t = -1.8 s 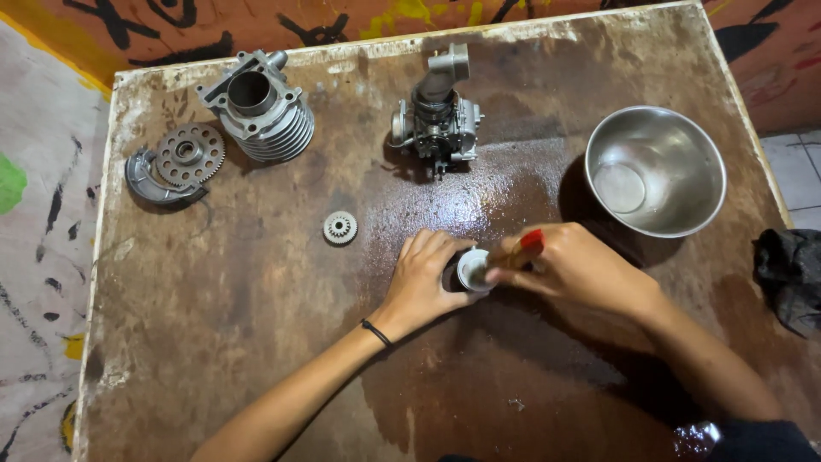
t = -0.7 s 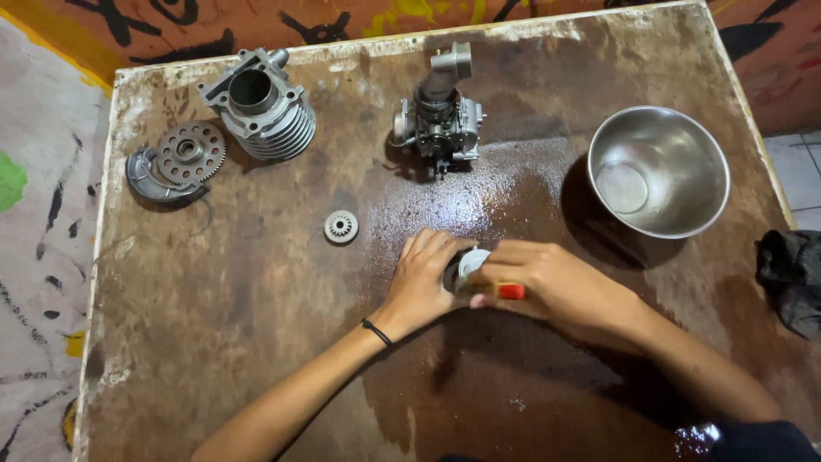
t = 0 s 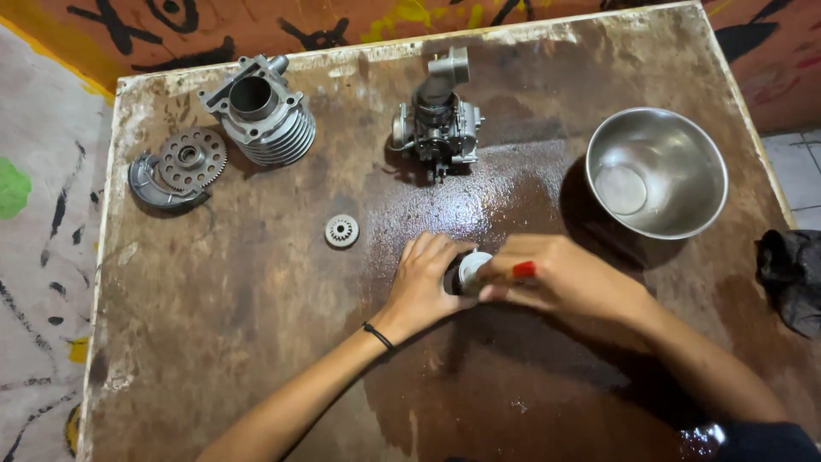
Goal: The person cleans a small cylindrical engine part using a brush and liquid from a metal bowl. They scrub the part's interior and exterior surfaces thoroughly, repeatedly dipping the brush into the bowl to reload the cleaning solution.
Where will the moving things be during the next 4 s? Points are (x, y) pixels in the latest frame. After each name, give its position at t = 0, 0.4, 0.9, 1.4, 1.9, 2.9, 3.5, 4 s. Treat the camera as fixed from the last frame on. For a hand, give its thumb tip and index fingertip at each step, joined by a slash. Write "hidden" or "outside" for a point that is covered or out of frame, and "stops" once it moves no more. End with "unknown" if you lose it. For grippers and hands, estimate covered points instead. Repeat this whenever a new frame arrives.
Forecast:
wooden brush with red tip: (498, 276) (491, 275) (497, 255) (493, 280) (501, 261) (507, 267) (514, 265) (508, 252)
right hand: (489, 292)/(487, 271) (482, 292)/(487, 276) (486, 275)/(488, 261) (482, 294)/(485, 278) (491, 285)/(492, 267) (492, 281)/(509, 271) (496, 284)/(507, 270) (493, 273)/(510, 266)

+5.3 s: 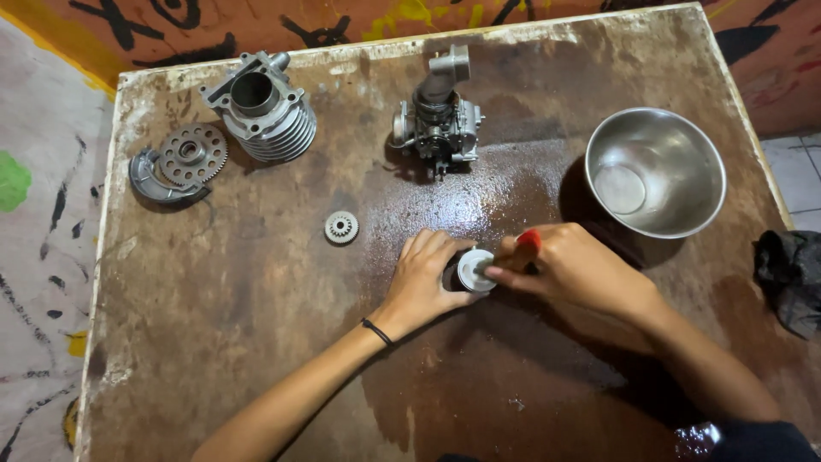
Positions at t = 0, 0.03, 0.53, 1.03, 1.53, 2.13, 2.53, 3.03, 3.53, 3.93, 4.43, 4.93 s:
wooden brush with red tip: (513, 257) (517, 258) (515, 244) (505, 265) (510, 256) (512, 251) (515, 247) (519, 240) (517, 252) (519, 237) (514, 253) (511, 243)

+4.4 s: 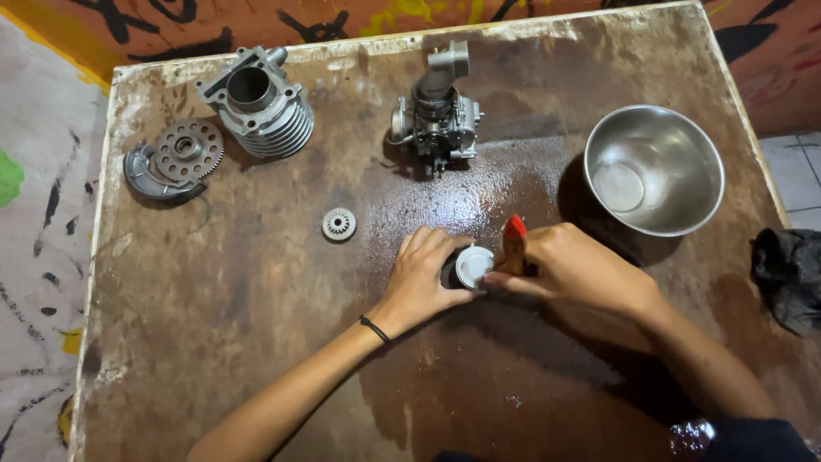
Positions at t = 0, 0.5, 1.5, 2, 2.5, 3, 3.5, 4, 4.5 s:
right hand: (491, 275)/(511, 264) (494, 272)/(516, 262) (491, 274)/(512, 263) (492, 272)/(515, 261) (492, 271)/(509, 261) (488, 272)/(509, 261) (493, 261)/(521, 249) (492, 263)/(525, 255) (492, 256)/(518, 246)

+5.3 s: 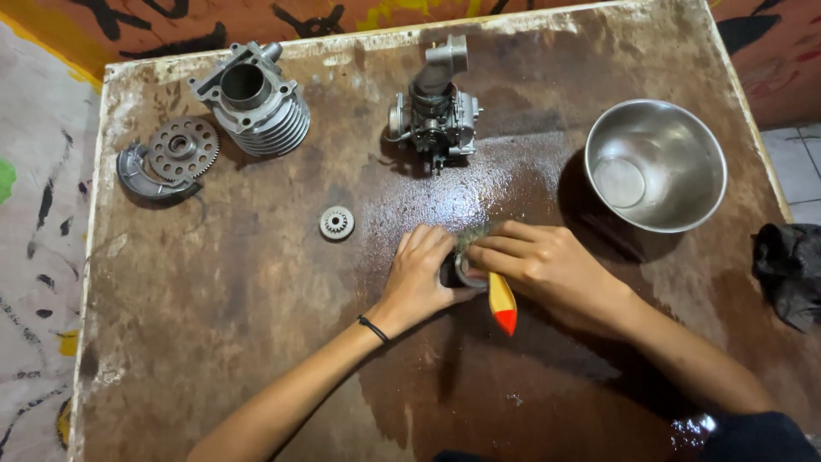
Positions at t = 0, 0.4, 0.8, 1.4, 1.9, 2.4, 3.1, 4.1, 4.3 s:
wooden brush with red tip: (495, 285) (498, 272) (492, 282) (494, 266) (495, 270) (500, 246) (503, 242) (502, 252) (488, 266)
right hand: (492, 278)/(470, 250) (495, 281)/(473, 258) (481, 285)/(472, 264) (480, 274)/(483, 254) (480, 290)/(489, 275) (484, 269)/(486, 256) (485, 268)/(481, 251) (484, 277)/(483, 261) (478, 281)/(480, 263)

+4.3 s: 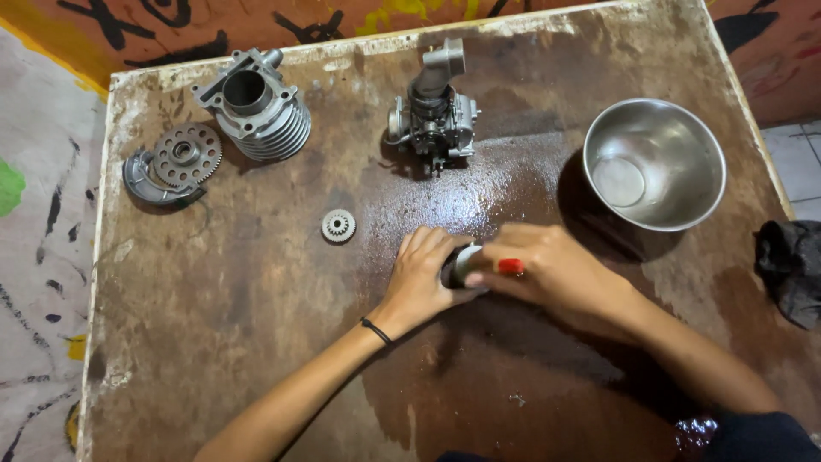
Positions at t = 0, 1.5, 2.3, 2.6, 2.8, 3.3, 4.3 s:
wooden brush with red tip: (488, 267) (492, 270) (502, 249) (494, 272) (488, 263) (487, 278) (489, 262)
right hand: (478, 282)/(480, 265) (480, 295)/(480, 278) (485, 277)/(484, 259) (484, 296)/(488, 280) (478, 281)/(482, 263) (477, 292)/(479, 275) (479, 276)/(477, 253)

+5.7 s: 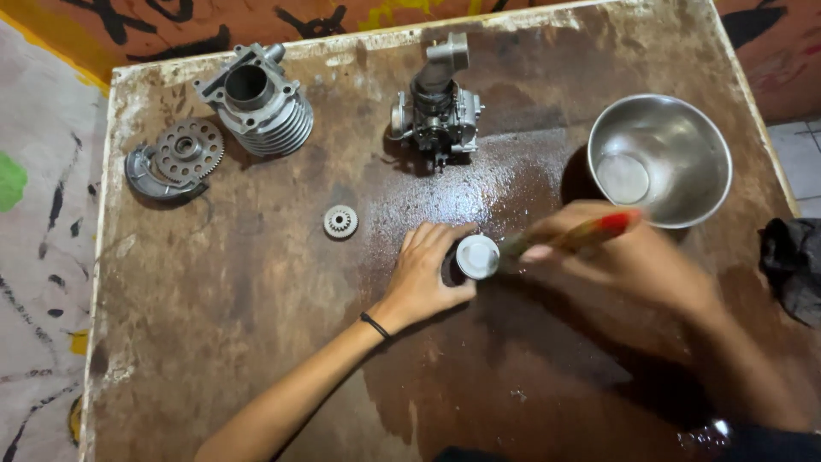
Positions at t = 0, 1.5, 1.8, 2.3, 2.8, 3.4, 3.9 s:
small silver cylindrical piston: (477, 257) (474, 238) (471, 239) (475, 241) (469, 238) (466, 242) (462, 242)
wooden brush with red tip: (572, 237) (506, 253) (496, 240) (506, 219) (497, 232) (484, 219) (481, 228)
left hand: (469, 286)/(472, 230) (482, 266)/(475, 219) stops
right hand: (543, 263)/(523, 242) (494, 270)/(483, 243) (489, 258)/(478, 236) (497, 237)/(491, 220) (487, 254)/(480, 235) (477, 246)/(493, 232) (471, 261)/(480, 241)

